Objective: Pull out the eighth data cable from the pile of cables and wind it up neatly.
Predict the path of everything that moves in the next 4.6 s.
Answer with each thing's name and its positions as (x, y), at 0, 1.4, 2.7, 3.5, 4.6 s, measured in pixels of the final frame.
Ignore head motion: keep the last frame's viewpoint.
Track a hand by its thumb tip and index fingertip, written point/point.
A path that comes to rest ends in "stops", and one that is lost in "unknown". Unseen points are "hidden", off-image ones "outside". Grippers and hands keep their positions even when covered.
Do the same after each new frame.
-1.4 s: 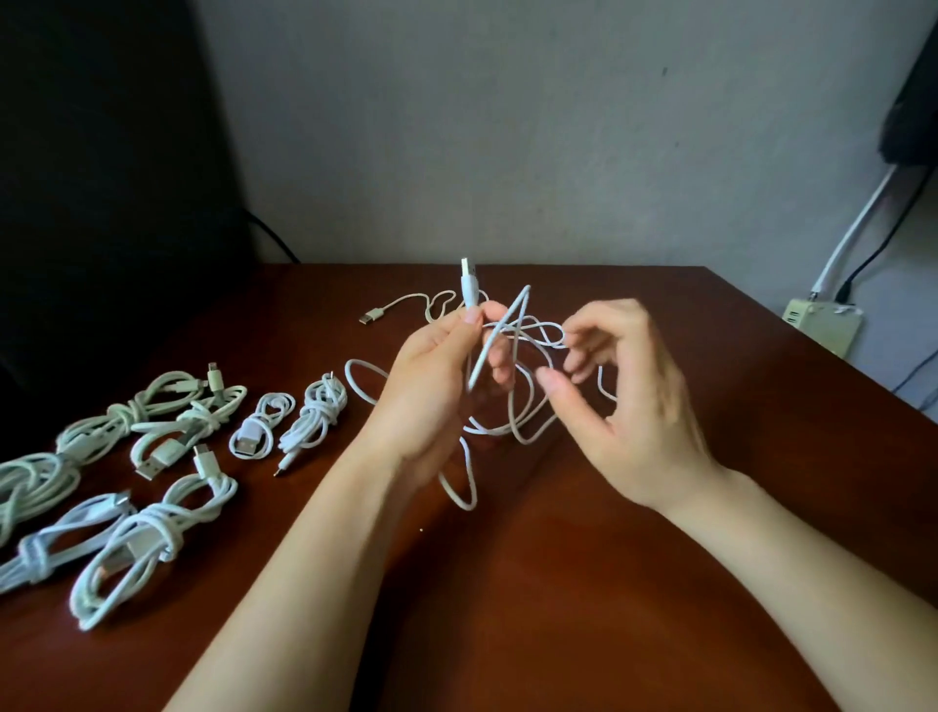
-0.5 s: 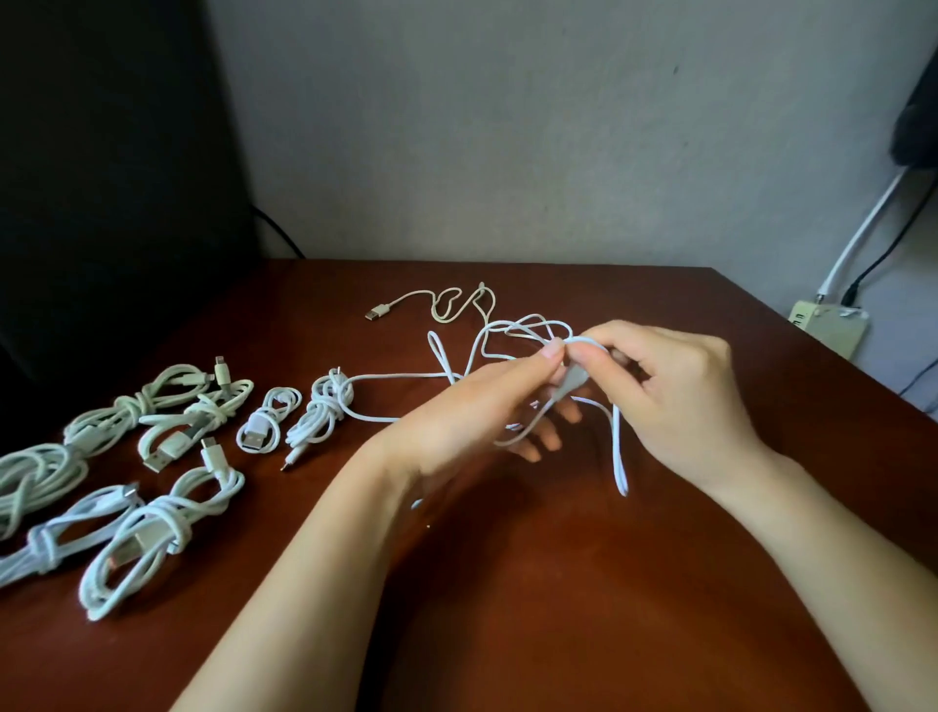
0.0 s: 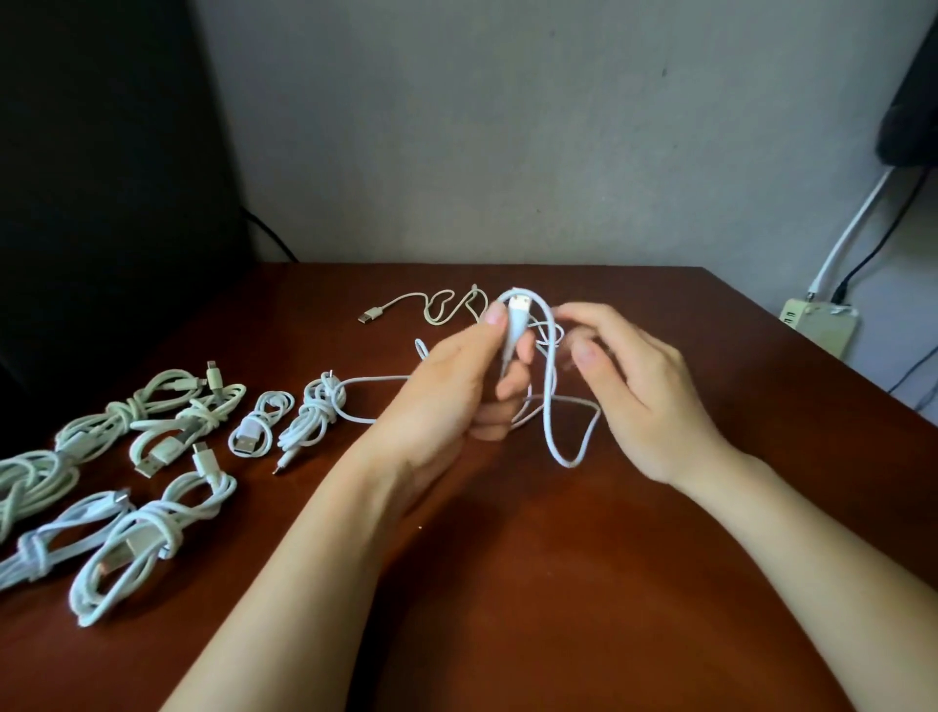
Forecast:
long white USB data cable: (516, 345) (472, 352) (563, 438) (481, 345) (526, 370)
left hand: (507, 299)/(527, 359) (460, 308)/(482, 322) (548, 462)/(606, 456) (478, 297)/(521, 310) (530, 358)/(547, 386)
right hand: (575, 339)/(542, 314) (517, 400)/(546, 412) (561, 347)/(614, 405) (517, 377)/(513, 415) (509, 444)/(536, 456)

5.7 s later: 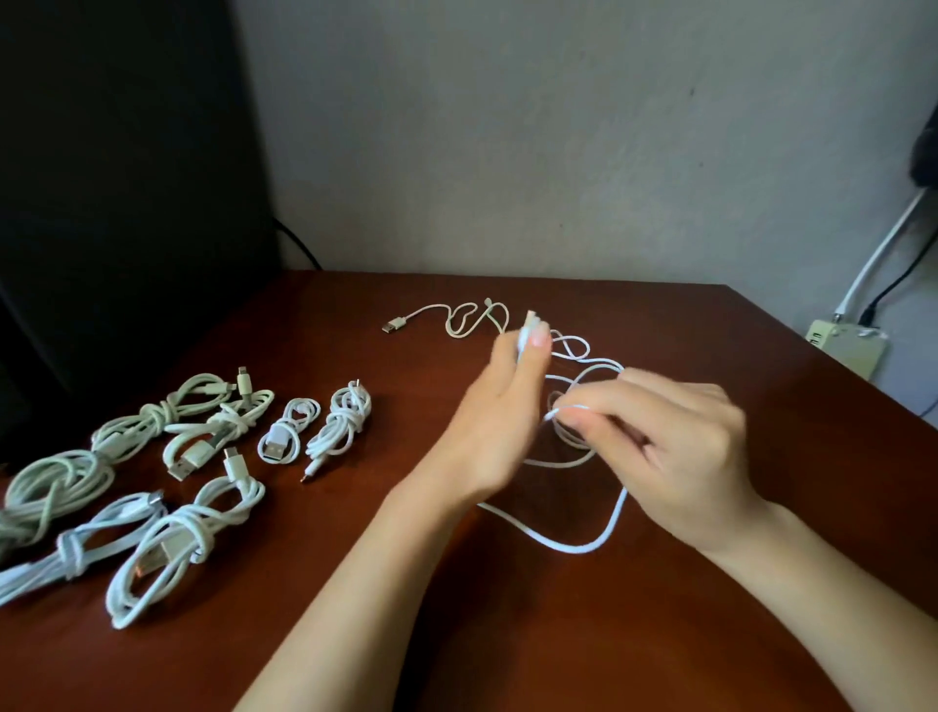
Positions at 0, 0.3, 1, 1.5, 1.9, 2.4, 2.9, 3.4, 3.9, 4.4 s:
long white USB data cable: (545, 404) (567, 410) (565, 386) (565, 386) (558, 379) (498, 351) (477, 350) (474, 347) (466, 354) (395, 348)
left hand: (534, 315)/(549, 326) (643, 363)/(641, 368) (570, 362)/(588, 397) (590, 382)/(596, 405) (594, 378)/(602, 402) (528, 324)/(541, 319) (505, 314)/(512, 306) (495, 306)/(500, 296) (491, 313)/(498, 304) (392, 303)/(395, 295)
right hand: (565, 389)/(559, 402) (606, 352)/(605, 369) (592, 358)/(605, 396) (592, 361)/(606, 413) (591, 350)/(568, 400) (545, 430)/(590, 416) (555, 411)/(548, 378) (619, 358)/(619, 341) (608, 345)/(613, 356) (611, 375)/(628, 401)

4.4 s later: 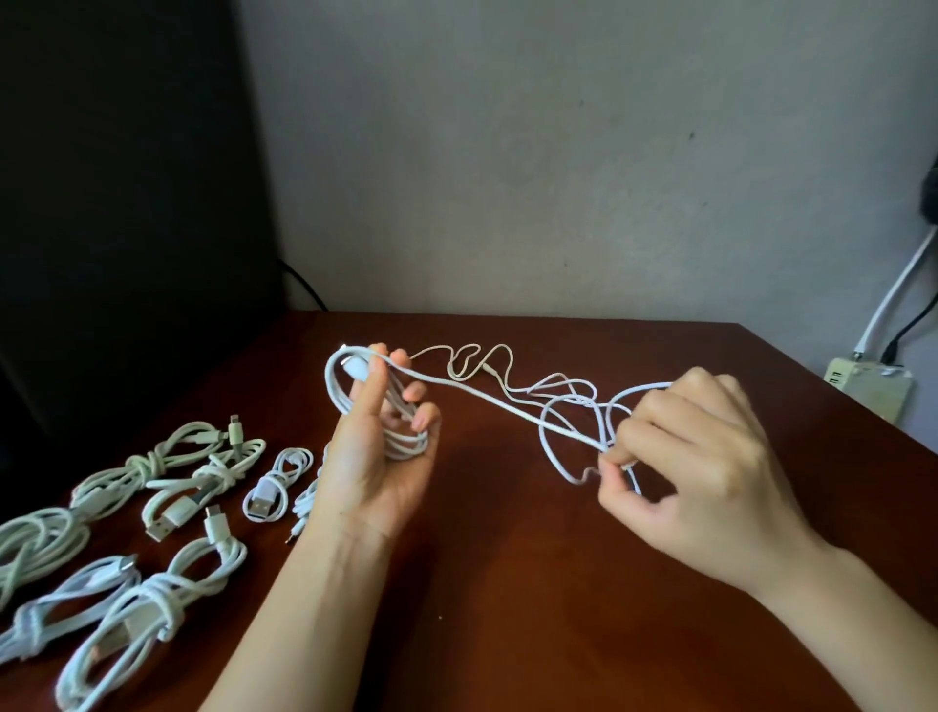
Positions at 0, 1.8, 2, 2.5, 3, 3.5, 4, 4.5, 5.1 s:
long white USB data cable: (387, 399) (515, 427) (497, 413) (473, 412) (506, 429) (565, 497) (558, 445) (493, 422) (507, 421)
left hand: (386, 351)/(389, 343) (532, 423)/(552, 427) (524, 410)/(541, 404) (510, 385)/(526, 390) (487, 365)/(541, 404) (584, 410)/(622, 517) (557, 514)/(592, 485) (492, 403)/(523, 399) (533, 397)/(569, 406)
right hand: (617, 429)/(635, 458) (541, 460)/(558, 452) (556, 459)/(579, 445) (557, 466)/(582, 462) (579, 443)/(596, 434) (581, 438)/(593, 434) (607, 413)/(613, 389) (602, 453)/(567, 394) (580, 455)/(546, 410)

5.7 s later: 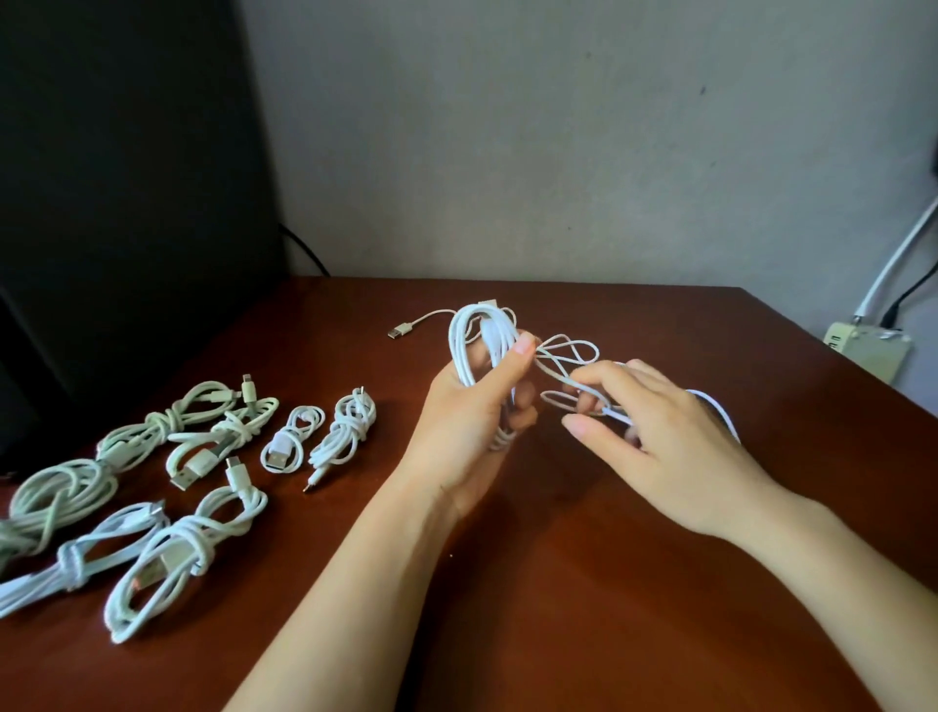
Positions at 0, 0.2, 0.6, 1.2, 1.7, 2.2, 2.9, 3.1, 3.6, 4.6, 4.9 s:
long white USB data cable: (488, 363) (470, 357) (448, 355) (357, 374) (436, 342) (467, 358) (429, 364) (426, 366) (504, 392) (500, 400) (501, 389)
left hand: (540, 346)/(538, 356) (513, 330)/(520, 333) (482, 323)/(485, 330) (371, 331)/(369, 339) (472, 317)/(476, 322) (505, 341)/(510, 355) (458, 347)/(456, 359) (453, 349)/(455, 361) (521, 383)/(515, 401) (513, 359)/(548, 410) (501, 340)/(557, 382)
right hand: (566, 415)/(560, 394) (581, 397)/(573, 372) (588, 393)/(573, 416) (632, 347)/(623, 377) (604, 409)/(574, 390) (597, 476)/(487, 462) (617, 468)/(579, 470) (612, 477)/(584, 482) (613, 437)/(582, 428) (637, 346)/(622, 389) (553, 423)/(568, 447)

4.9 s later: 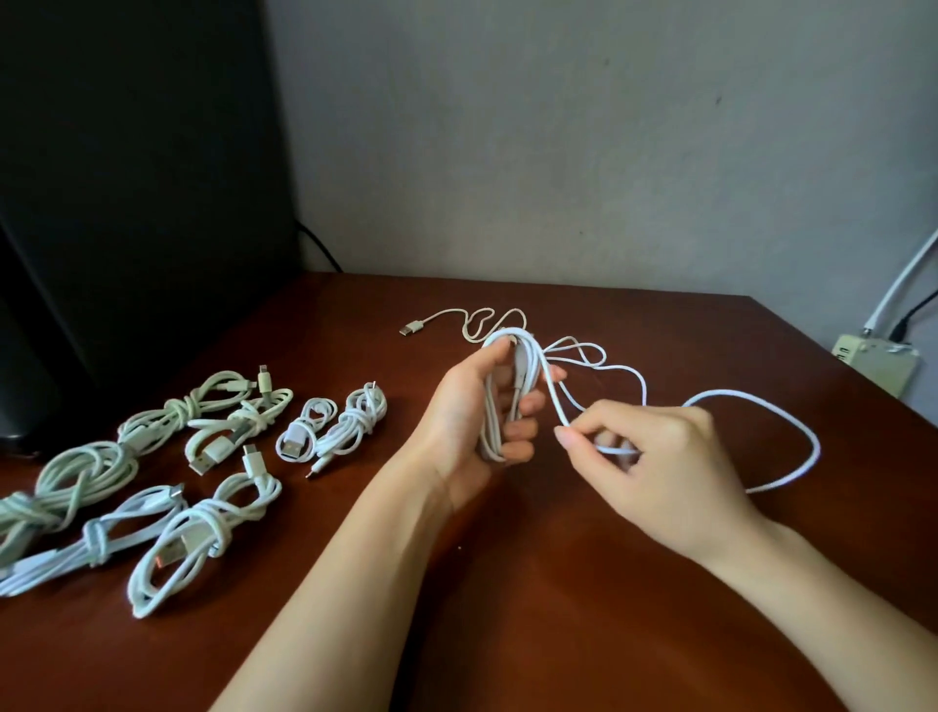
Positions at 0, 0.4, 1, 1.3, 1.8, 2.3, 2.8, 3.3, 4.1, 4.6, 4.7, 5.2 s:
long white USB data cable: (513, 388) (540, 394) (482, 356) (456, 350) (387, 360) (512, 383) (562, 424) (561, 417) (524, 389) (522, 388) (508, 380) (438, 351)
left hand: (514, 340)/(569, 383) (569, 387)/(593, 403) (519, 339)/(532, 349) (484, 319)/(497, 323) (398, 320)/(405, 314) (530, 332)/(565, 372) (568, 345)/(617, 438) (601, 437)/(616, 442) (533, 338)/(568, 384) (518, 330)/(569, 368) (497, 323)/(563, 355) (410, 308)/(466, 296)
right hand: (564, 422)/(577, 446) (559, 451)/(603, 476) (598, 395)/(585, 394) (611, 394)/(614, 402) (597, 393)/(594, 402) (575, 409)/(562, 414) (611, 374)/(602, 383) (606, 383)/(598, 381) (566, 431)/(558, 361) (575, 428)/(561, 393) (572, 430)/(559, 403) (606, 415)/(568, 385)

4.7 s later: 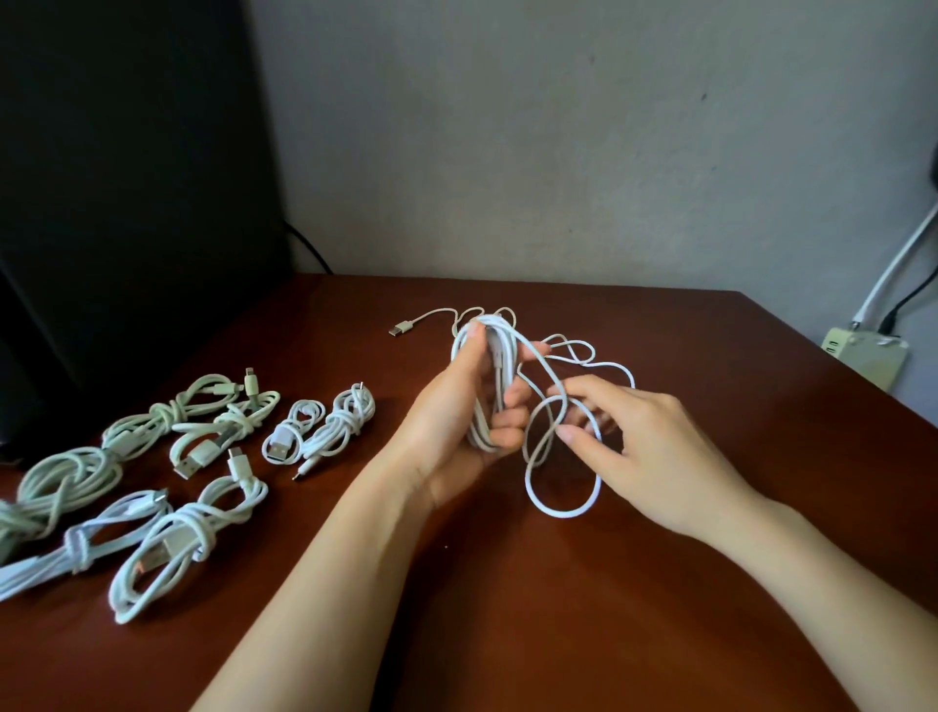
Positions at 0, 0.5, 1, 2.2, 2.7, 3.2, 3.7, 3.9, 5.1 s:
long white USB data cable: (494, 379) (423, 351) (416, 353) (432, 352) (510, 401) (534, 414) (507, 377) (501, 373) (398, 355)
left hand: (482, 321)/(548, 353) (394, 308)/(448, 295) (369, 313)/(427, 319) (459, 340)/(478, 348) (536, 353)/(562, 408) (573, 458)/(594, 436) (519, 331)/(591, 342) (504, 324)/(583, 336) (419, 313)/(433, 325)
right hand: (558, 427)/(544, 401) (593, 412)/(554, 382) (544, 476)/(527, 484) (555, 425)/(539, 429) (589, 368)/(588, 378) (584, 366)/(619, 412) (608, 361)/(601, 374) (608, 376)/(583, 352) (560, 418)/(538, 414)

